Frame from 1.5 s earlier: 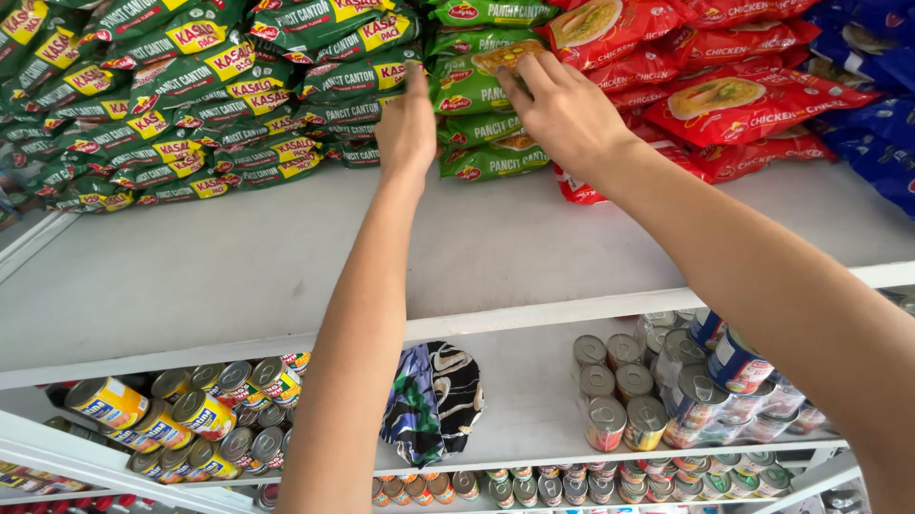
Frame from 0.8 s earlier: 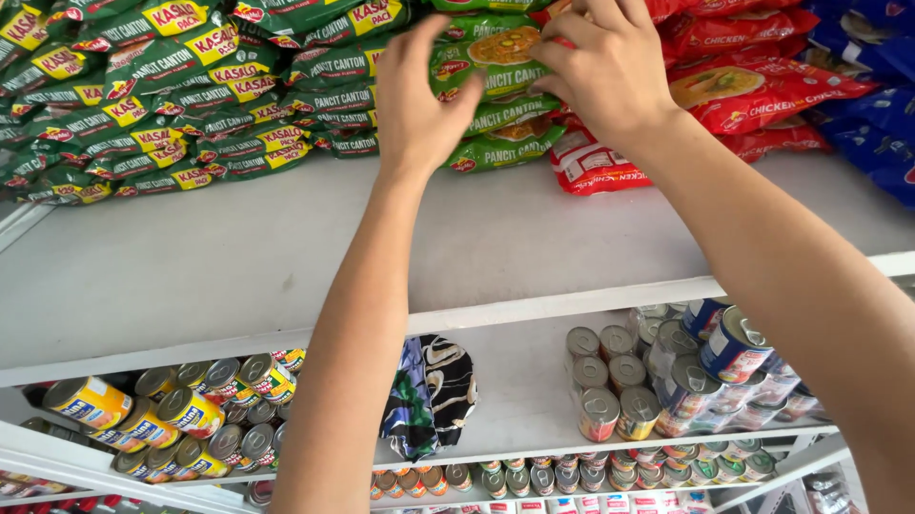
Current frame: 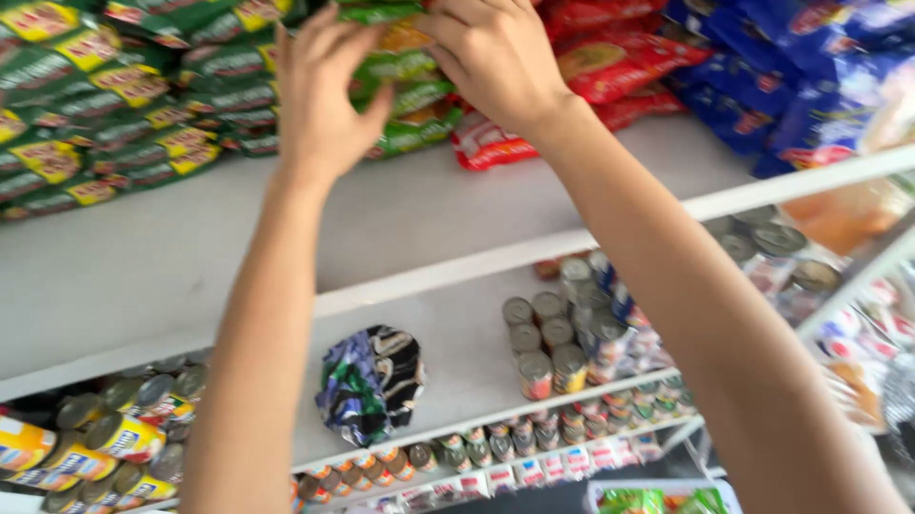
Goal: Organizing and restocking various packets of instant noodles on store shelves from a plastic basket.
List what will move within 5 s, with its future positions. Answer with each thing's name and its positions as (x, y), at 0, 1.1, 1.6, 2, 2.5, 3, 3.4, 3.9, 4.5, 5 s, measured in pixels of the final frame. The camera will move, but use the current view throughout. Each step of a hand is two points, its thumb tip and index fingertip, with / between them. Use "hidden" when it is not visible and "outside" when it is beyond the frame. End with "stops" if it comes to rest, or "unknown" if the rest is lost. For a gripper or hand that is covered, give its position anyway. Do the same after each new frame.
light green Pancit Canton noodle packet: hidden (600, 447) (598, 441) (615, 471) outside outside outside outside outside outside
left hand: (389, 86)/(379, 29) outside/(617, 497) (594, 460)/(579, 417) (617, 491)/(596, 475) outside/(645, 501) outside outside outside outside outside
right hand: (437, 53)/(427, 30) (632, 511)/(628, 491) outside/(628, 510) outside/(635, 507) outside/(702, 507) outside outside outside outside outside

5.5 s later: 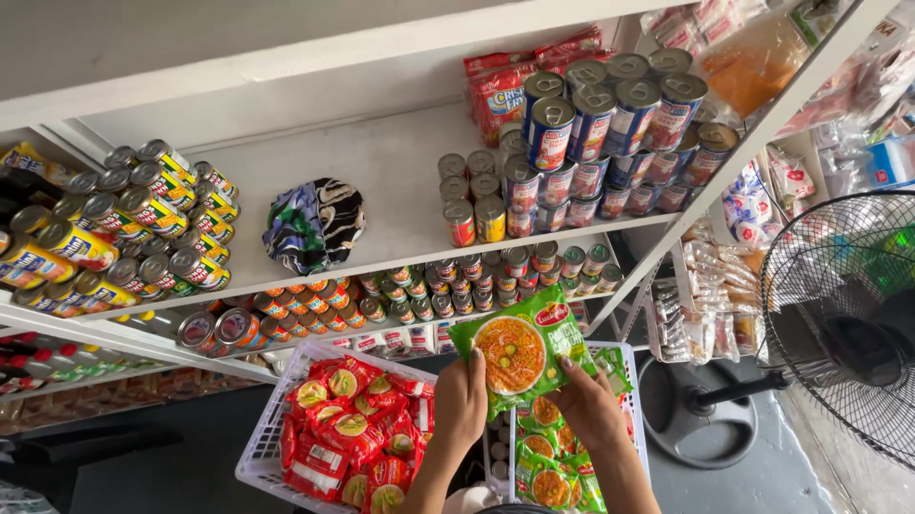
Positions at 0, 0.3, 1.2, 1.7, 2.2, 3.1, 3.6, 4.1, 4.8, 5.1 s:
light green Pancit Canton noodle packet: (522, 351) (518, 342) outside outside outside outside outside hidden hidden hidden
left hand: (475, 350)/(484, 374) (499, 363)/(493, 371) outside outside outside outside outside unknown
right hand: (572, 363)/(562, 351) (562, 355)/(554, 340) outside outside outside outside outside (507, 53)/(492, 23) (575, 387)/(572, 375) (578, 421)/(575, 411)

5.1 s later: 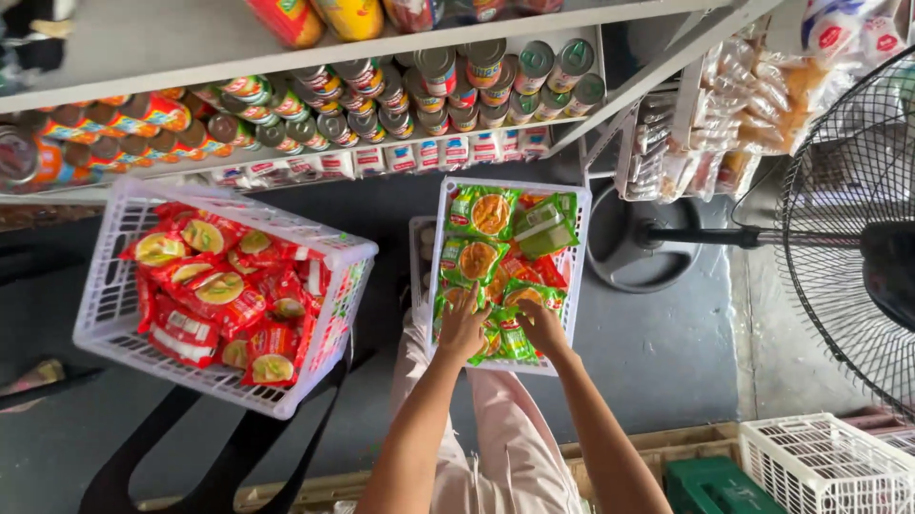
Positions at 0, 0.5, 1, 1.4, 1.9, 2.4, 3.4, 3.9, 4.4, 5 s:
light green Pancit Canton noodle packet: (469, 261) (474, 260) (496, 318) (507, 413) outside outside outside outside outside outside
left hand: (480, 328)/(492, 305) (499, 299)/(486, 277) (472, 323)/(469, 317) (449, 385)/(442, 362) (395, 489)/(393, 480) (401, 436)/(400, 387) outside/(430, 443) (400, 489)/(399, 464) outside outside
right hand: (515, 313)/(515, 300) (521, 322)/(521, 311) (543, 294)/(499, 288) (581, 325)/(554, 304) (580, 396)/(573, 393) (596, 498)/(601, 500) (540, 420)/(528, 386) (593, 409)/(558, 409) (655, 472)/(635, 466) (580, 395)/(563, 370)

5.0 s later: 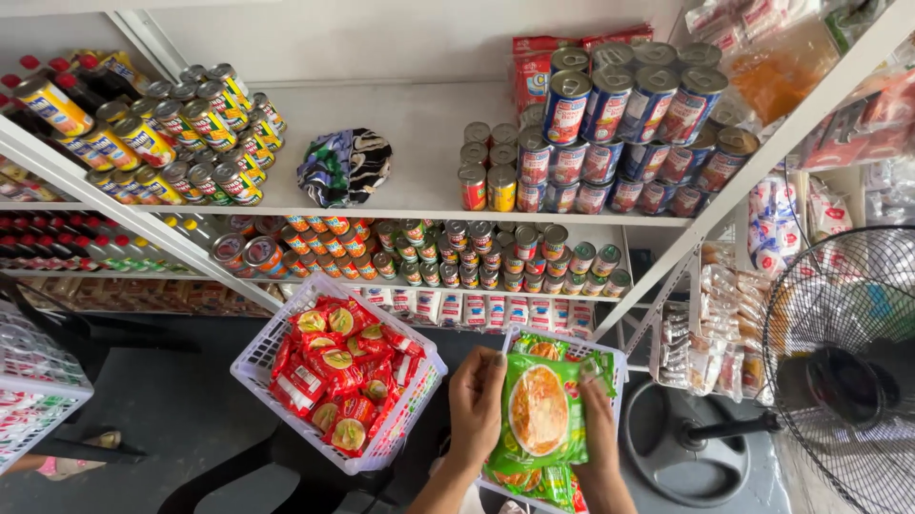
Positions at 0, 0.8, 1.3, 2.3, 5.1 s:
light green Pancit Canton noodle packet: (543, 411) (502, 330) (467, 194) outside outside
left hand: (499, 358)/(501, 374) (431, 323)/(449, 306) (399, 226)/(411, 196) outside outside
right hand: (590, 380)/(579, 366) (549, 326)/(549, 324) (482, 138)/(486, 150) outside unknown

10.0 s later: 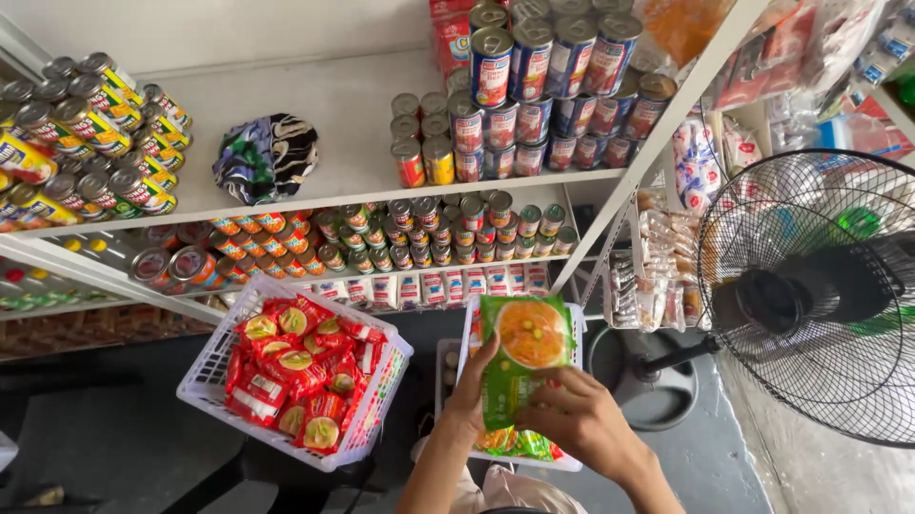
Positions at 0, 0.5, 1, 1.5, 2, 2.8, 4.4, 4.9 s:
light green Pancit Canton noodle packet: (525, 357) (558, 343) (549, 367) (518, 365) (445, 291) outside outside outside
left hand: (486, 336)/(529, 336) (548, 387)/(536, 318) (510, 357)/(505, 348) (498, 349)/(491, 352) (391, 278)/(391, 258) outside outside outside
right hand: (536, 427)/(525, 415) (570, 374)/(550, 352) (588, 360)/(571, 355) (543, 359)/(529, 351) (503, 289)/(497, 273) outside unknown

